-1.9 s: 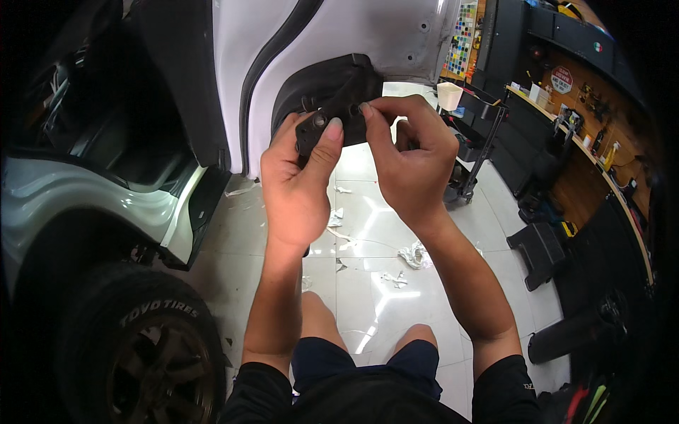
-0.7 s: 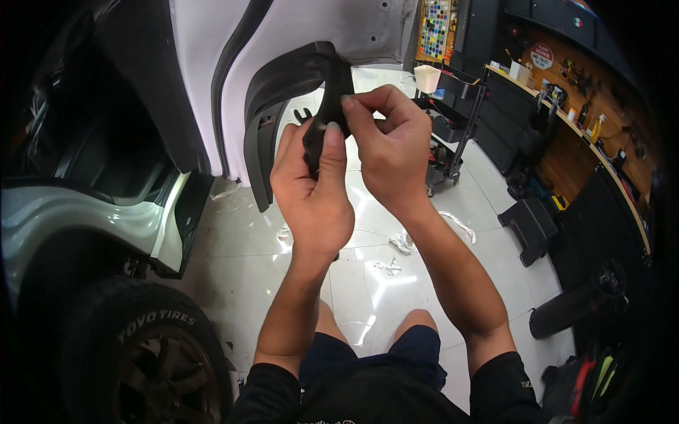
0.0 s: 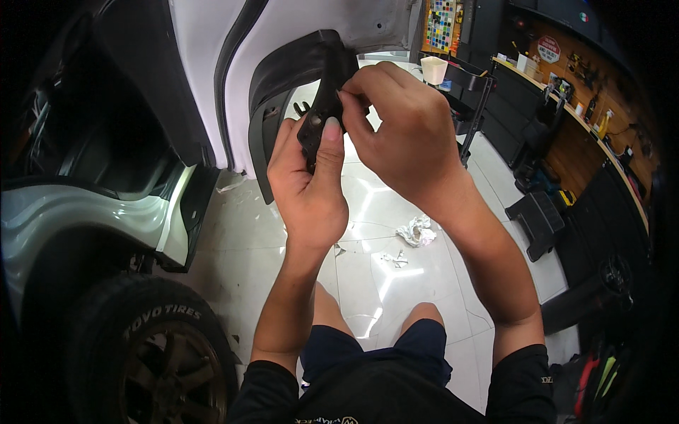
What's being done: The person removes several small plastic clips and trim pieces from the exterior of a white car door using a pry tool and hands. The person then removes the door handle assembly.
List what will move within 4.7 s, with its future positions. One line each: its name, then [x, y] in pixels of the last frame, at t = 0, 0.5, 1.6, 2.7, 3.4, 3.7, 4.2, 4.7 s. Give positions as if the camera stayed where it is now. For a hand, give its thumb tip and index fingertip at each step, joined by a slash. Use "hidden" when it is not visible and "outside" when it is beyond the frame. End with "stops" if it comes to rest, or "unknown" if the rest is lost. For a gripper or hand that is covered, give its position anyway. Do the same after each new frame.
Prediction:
black curved plastic door trim: [316, 55] [312, 57] [311, 57] [311, 60] [307, 64] [308, 61] [301, 64] [302, 62]
blue-handled pry tool: hidden hidden [339, 260] [324, 244] [330, 241] [328, 235] [323, 247] [309, 225]
left hand: [333, 127]/[341, 129] [335, 121]/[342, 129] [346, 121]/[352, 126] [323, 120]/[332, 136] [322, 117]/[330, 143] [320, 118]/[328, 143] [319, 119]/[326, 143] [310, 107]/[317, 122]
right hand: [351, 98]/[360, 95] [354, 92]/[362, 86] [358, 91]/[365, 92] [351, 91]/[360, 88] [343, 95]/[356, 97] [345, 94]/[353, 90] [336, 103]/[351, 97] [333, 107]/[344, 108]

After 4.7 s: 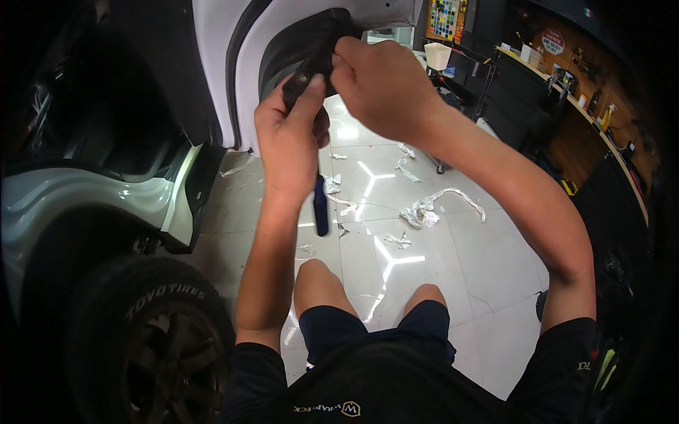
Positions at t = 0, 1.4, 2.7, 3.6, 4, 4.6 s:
blue-handled pry tool: [319, 185] [290, 178] [225, 142] hidden hidden [230, 140]
left hand: [323, 76]/[328, 90] [307, 69]/[319, 69] [320, 76]/[290, 64] [317, 74]/[296, 73] [316, 74]/[296, 75] [314, 74]/[288, 83]
right hand: [342, 79]/[353, 80] [332, 57]/[331, 69] [327, 66]/[321, 79] [338, 69]/[333, 78] [334, 66]/[335, 75] [334, 64]/[325, 74]

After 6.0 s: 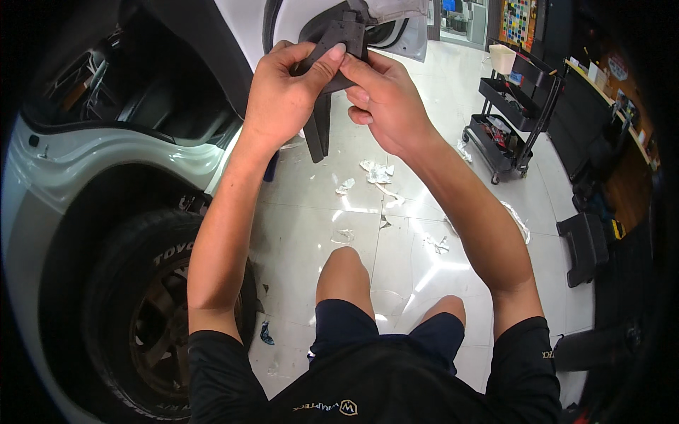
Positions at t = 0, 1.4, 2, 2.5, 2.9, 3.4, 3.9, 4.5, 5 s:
black curved plastic door trim: [332, 37] [335, 31] [335, 33] [335, 40] [360, 34] [367, 58] [360, 41] [340, 35] [349, 34]
blue-handled pry tool: [274, 161] hidden [298, 170] [300, 171] [324, 157] [350, 135] [335, 132] [296, 103] [298, 103]
left hand: [342, 52]/[328, 75] [349, 51]/[317, 55] [331, 52]/[325, 64] [333, 68]/[308, 37] outside/[341, 8] outside outside outside outside
right hand: [341, 54]/[341, 71] [361, 32]/[356, 59] [363, 34]/[354, 60] [379, 38]/[365, 74] [384, 46]/[361, 71] [422, 77]/[405, 75] [383, 26]/[401, 12] outside [377, 7]/[405, 3]

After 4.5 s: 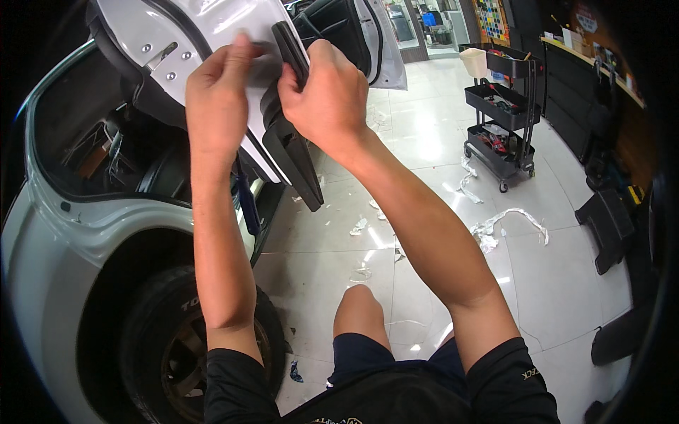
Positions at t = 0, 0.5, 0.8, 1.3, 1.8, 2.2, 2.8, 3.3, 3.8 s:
black curved plastic door trim: [276, 114] [277, 114] [273, 108] [281, 112] [275, 113] [270, 99] [277, 82] stops
blue-handled pry tool: [242, 185] [243, 185] [236, 179] [240, 182] [243, 193] [198, 241] [363, 276] [332, 404] hidden
left hand: [246, 33]/[262, 57] [264, 34]/[260, 47] [255, 41]/[253, 56] [254, 40]/[244, 50] [232, 40]/[244, 44] [144, 137]/[174, 122] [345, 176]/[347, 175] [198, 144]/[221, 135] [147, 18]/[165, 23]
right hand: [285, 74]/[309, 66] [287, 86]/[308, 71] [289, 89]/[309, 74] [285, 89]/[304, 73] [277, 54]/[300, 50] [275, 40]/[304, 42] [353, 263]/[351, 265] [316, 407]/[303, 408] unknown

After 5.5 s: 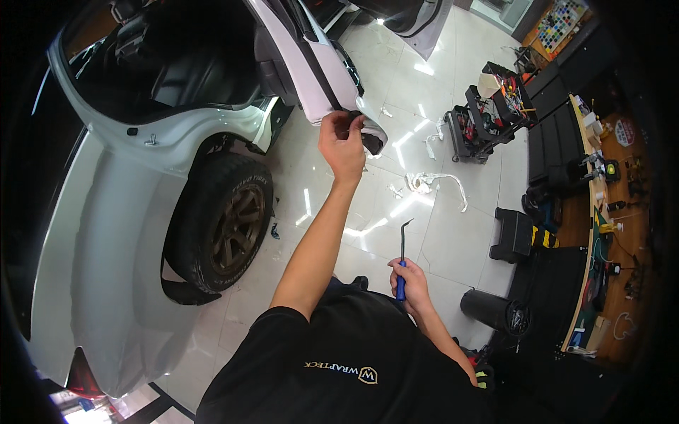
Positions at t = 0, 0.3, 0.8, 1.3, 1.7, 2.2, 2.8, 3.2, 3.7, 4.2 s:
blue-handled pry tool: [402, 259] [403, 265] [404, 266] [409, 273] [413, 272] [428, 219] [445, 167] [444, 150] stops
small round black plug: [343, 125] [351, 115] [353, 117] [358, 134] [363, 138] [345, 125] [364, 110] stops
left hand: [359, 118]/[347, 118] [353, 115]/[346, 112] [348, 121]/[348, 119] [355, 140]/[349, 135] [362, 146]/[355, 135] [341, 129]/[337, 123] [362, 113]/[352, 117] [371, 112]/[350, 112] [375, 115]/[358, 112] [374, 116]/[361, 116]
right hand: [396, 263]/[391, 265] [396, 269]/[391, 271] [398, 270]/[392, 272] [404, 276]/[398, 279] [408, 276]/[401, 279] [424, 222]/[418, 226] [444, 169]/[442, 176] [437, 149]/[437, 156] stops

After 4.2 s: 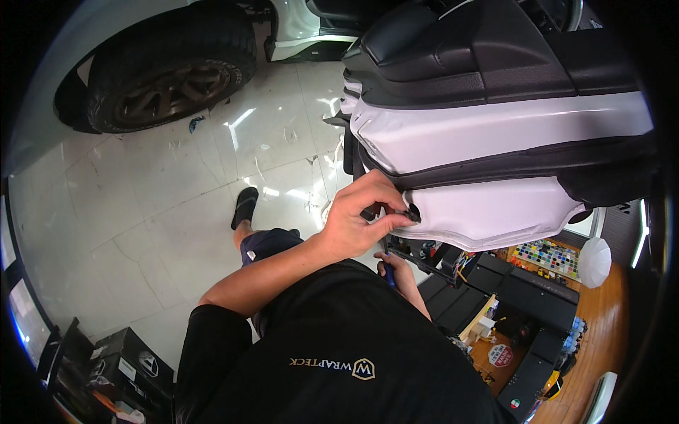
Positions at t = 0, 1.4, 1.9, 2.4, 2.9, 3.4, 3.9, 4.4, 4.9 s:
blue-handled pry tool: [386, 261] [374, 278] [375, 275] [372, 273] [370, 258] [371, 249] [433, 272] [462, 265] [460, 258]
small round black plug: [413, 213] [411, 219] [414, 217] [415, 212] [377, 198] [299, 213] [410, 251] hidden hidden
white rear car door: [493, 129] [493, 129] [493, 129] [493, 129] [493, 129] [388, 48] [451, 87] stops
left hand: [406, 222]/[400, 207] [398, 226]/[401, 226] [409, 232]/[409, 220] [412, 221]/[405, 200] [371, 196]/[370, 186] [304, 217]/[305, 214] [413, 250]/[412, 249] [449, 267]/[444, 271] [454, 236]/[452, 236]
right hand: [385, 255]/[375, 256] [371, 263]/[361, 265] [373, 259]/[363, 261] [370, 261]/[361, 262] [368, 256]/[358, 257] [370, 247]/[363, 246] [432, 273]/[427, 269] [458, 267]/[458, 265] [460, 262]/[457, 262]

